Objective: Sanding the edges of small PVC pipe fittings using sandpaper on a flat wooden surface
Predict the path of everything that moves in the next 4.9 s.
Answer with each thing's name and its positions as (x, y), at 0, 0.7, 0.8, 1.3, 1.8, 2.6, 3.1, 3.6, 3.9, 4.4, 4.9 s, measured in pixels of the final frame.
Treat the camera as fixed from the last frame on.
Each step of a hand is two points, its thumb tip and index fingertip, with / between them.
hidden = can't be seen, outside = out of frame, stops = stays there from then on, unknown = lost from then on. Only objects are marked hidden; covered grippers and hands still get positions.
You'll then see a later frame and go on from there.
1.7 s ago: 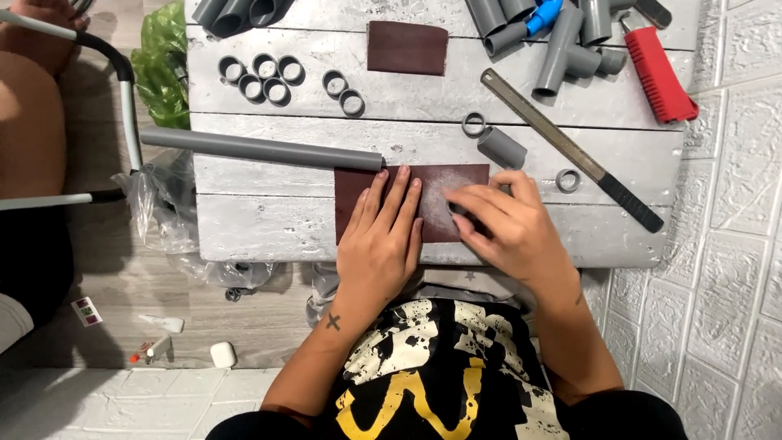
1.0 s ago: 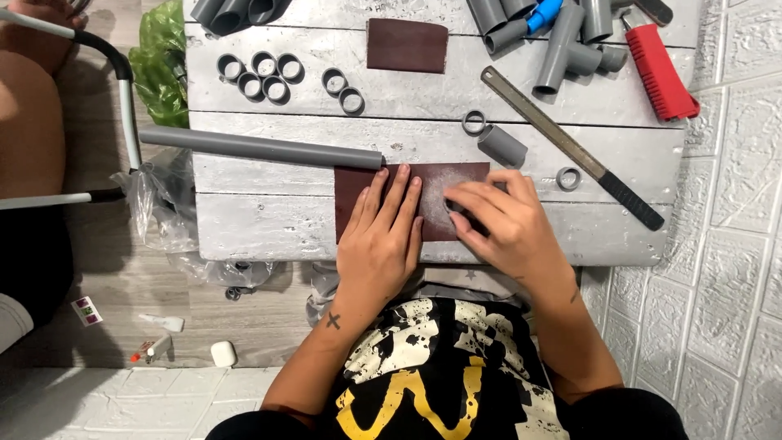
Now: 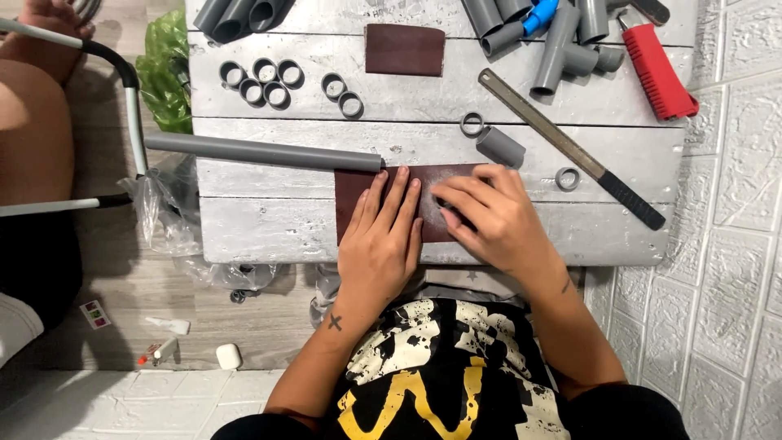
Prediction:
small gray PVC ring: (446, 204) (452, 210) (453, 210) (430, 223) (370, 209) (336, 193) (307, 188) (291, 193) (318, 178) (341, 169) (390, 197)
large maroon sandpaper sheet: (413, 204) (413, 204) (413, 204) (395, 221) (340, 204) (309, 192) (277, 201) (275, 201) (275, 199) (270, 205) (295, 192)
long gray PVC pipe: (264, 153) (264, 153) (264, 153) (264, 153) (263, 155) (224, 153) stops
left hand: (418, 215)/(419, 178) (421, 217)/(422, 179) (420, 217)/(420, 179) (395, 244)/(382, 204) (340, 211)/(322, 173) (310, 200)/(297, 155) (285, 224)/(249, 172) (290, 221)/(258, 169) (287, 222)/(251, 171) (283, 235)/(246, 181) (321, 228)/(310, 203)
right hand: (441, 204)/(432, 187) (444, 214)/(439, 193) (447, 216)/(441, 195) (430, 234)/(420, 215) (367, 216)/(354, 200) (341, 202)/(321, 176) (313, 196)/(291, 178) (295, 200)/(274, 180) (325, 192)/(299, 155) (360, 166)/(335, 134) (380, 208)/(365, 197)

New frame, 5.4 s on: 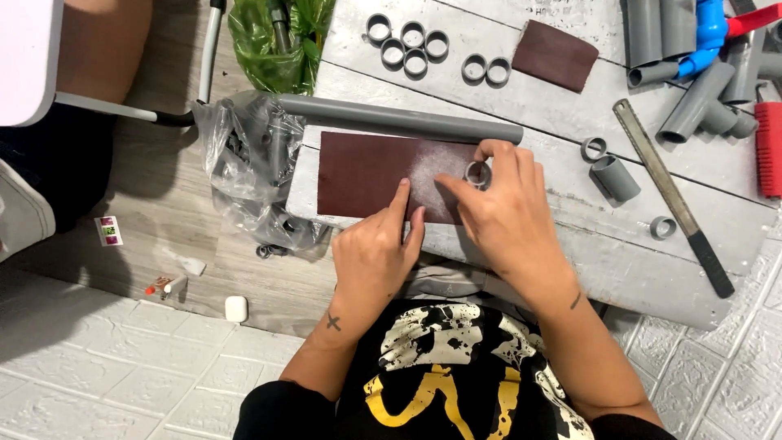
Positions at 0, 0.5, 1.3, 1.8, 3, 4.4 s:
small gray PVC ring: (478, 175) (474, 181) (441, 189) (447, 204) (512, 218) (522, 216)
large maroon sandpaper sheet: (398, 178) (400, 176) (403, 181) (404, 185) (467, 201) (469, 201)
left hand: (416, 210)/(405, 180) (416, 210)/(406, 181) (419, 209)/(407, 184) (420, 212)/(401, 164) (483, 234)/(482, 182) (474, 235)/(479, 175)
right hand: (461, 180)/(443, 179) (457, 190)/(440, 191) (441, 198)/(430, 173) (444, 211)/(436, 188) (508, 228)/(508, 209) (519, 229)/(510, 217)

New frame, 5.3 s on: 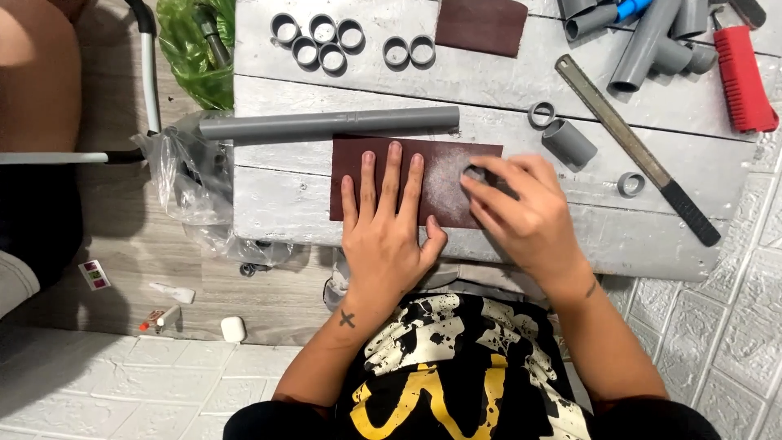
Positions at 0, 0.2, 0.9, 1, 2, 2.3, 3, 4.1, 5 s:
small gray PVC ring: (474, 176) (454, 195) (474, 181) (467, 199) (451, 185) (462, 199) (472, 187) (460, 195) (584, 299)
left hand: (429, 217)/(420, 154) (429, 216)/(421, 155) (430, 217)/(421, 155) (431, 216)/(422, 153) (430, 215)/(422, 155) (431, 214)/(422, 151) (431, 216)/(423, 155) (433, 215)/(424, 152) (449, 221)/(465, 170)
right hand: (475, 189)/(461, 177) (449, 208)/(439, 195) (473, 196)/(461, 183) (465, 214)/(455, 203) (453, 197)/(439, 190) (464, 215)/(454, 205) (474, 198)/(489, 166) (457, 206)/(451, 182) (612, 308)/(604, 285)

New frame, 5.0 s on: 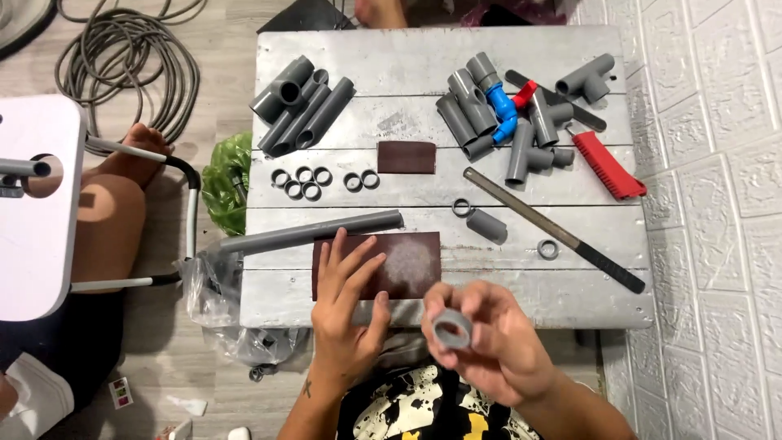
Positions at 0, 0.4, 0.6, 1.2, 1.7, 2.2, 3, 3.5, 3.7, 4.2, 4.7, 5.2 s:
small gray PVC ring: (452, 329) (437, 245) (431, 203) (421, 190) (437, 163) (436, 184) (438, 202) (437, 205) (443, 204) (441, 225) (423, 250) (427, 260)
large maroon sandpaper sheet: (376, 266) (376, 266) (376, 266) (376, 266) (376, 266) (376, 266) (376, 266) (376, 266) (376, 266) (376, 266) (376, 247) (375, 249)
small gray PVC ring: (370, 180) (370, 180) (370, 180) hidden hidden (410, 187) (410, 206) (410, 209) (380, 157) (380, 170) stops
left hand: (384, 297)/(384, 260) (430, 278)/(423, 257) (432, 216)/(422, 209) (408, 192)/(418, 187) (361, 184)/(368, 169) (404, 186)/(417, 168) (418, 196)/(394, 153) (414, 196)/(373, 146) (382, 165)/(363, 109) (365, 179)/(382, 155) (393, 265)/(386, 223) (395, 267)/(384, 221)
right hand: (470, 332)/(463, 317) (440, 269)/(450, 229) (431, 221)/(439, 182) (429, 191)/(430, 182) (448, 166)/(449, 157) (449, 182)/(450, 177) (441, 195)/(443, 203) (440, 215)/(443, 208) (451, 213)/(453, 207) (442, 238)/(449, 232) (421, 254)/(420, 254) (423, 269)/(412, 260)

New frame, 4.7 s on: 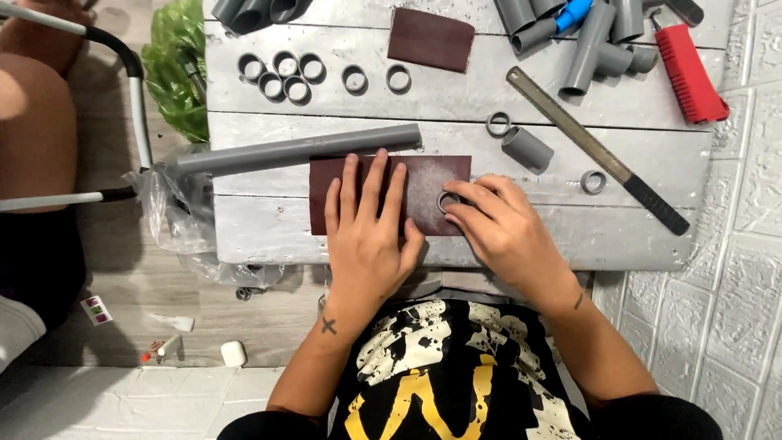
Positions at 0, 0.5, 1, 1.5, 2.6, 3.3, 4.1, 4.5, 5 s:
small gray PVC ring: (450, 202) (452, 212) (439, 199) (433, 190) (436, 183) (439, 208) (428, 196) (423, 200) (442, 182)
right hand: (447, 207)/(445, 205) (445, 222)/(433, 211) (436, 204)/(422, 192) (430, 195)/(417, 183) (436, 190)/(421, 174) (444, 216)/(425, 200) (431, 201)/(412, 194) (425, 206)/(408, 200) (442, 188)/(426, 179)

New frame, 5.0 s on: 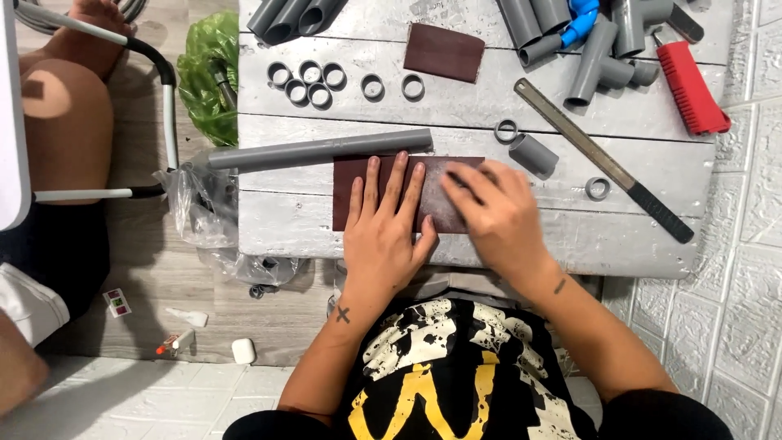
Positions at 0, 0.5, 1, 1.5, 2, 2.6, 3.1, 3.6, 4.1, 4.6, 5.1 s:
small gray PVC ring: (456, 178) (461, 183) (453, 193) (436, 188) (448, 180) (453, 196) (439, 186) (445, 171) (495, 289) (513, 324) (487, 262)
left hand: (428, 216)/(422, 162) (429, 215)/(423, 162) (429, 214)/(423, 161) (428, 215)/(422, 161) (428, 212)/(423, 159) (429, 210)/(422, 157) (430, 211)/(425, 158) (431, 210)/(425, 158) (431, 215)/(423, 159) (431, 214)/(422, 158) (443, 266)/(443, 229)
right hand: (456, 184)/(441, 175) (463, 189)/(446, 180) (456, 201)/(440, 192) (436, 196)/(422, 186) (451, 183)/(443, 153) (452, 207)/(440, 194) (446, 195)/(423, 188) (448, 175)/(431, 170) (486, 306)/(503, 310) (525, 345)/(536, 333) (499, 289)/(505, 250)

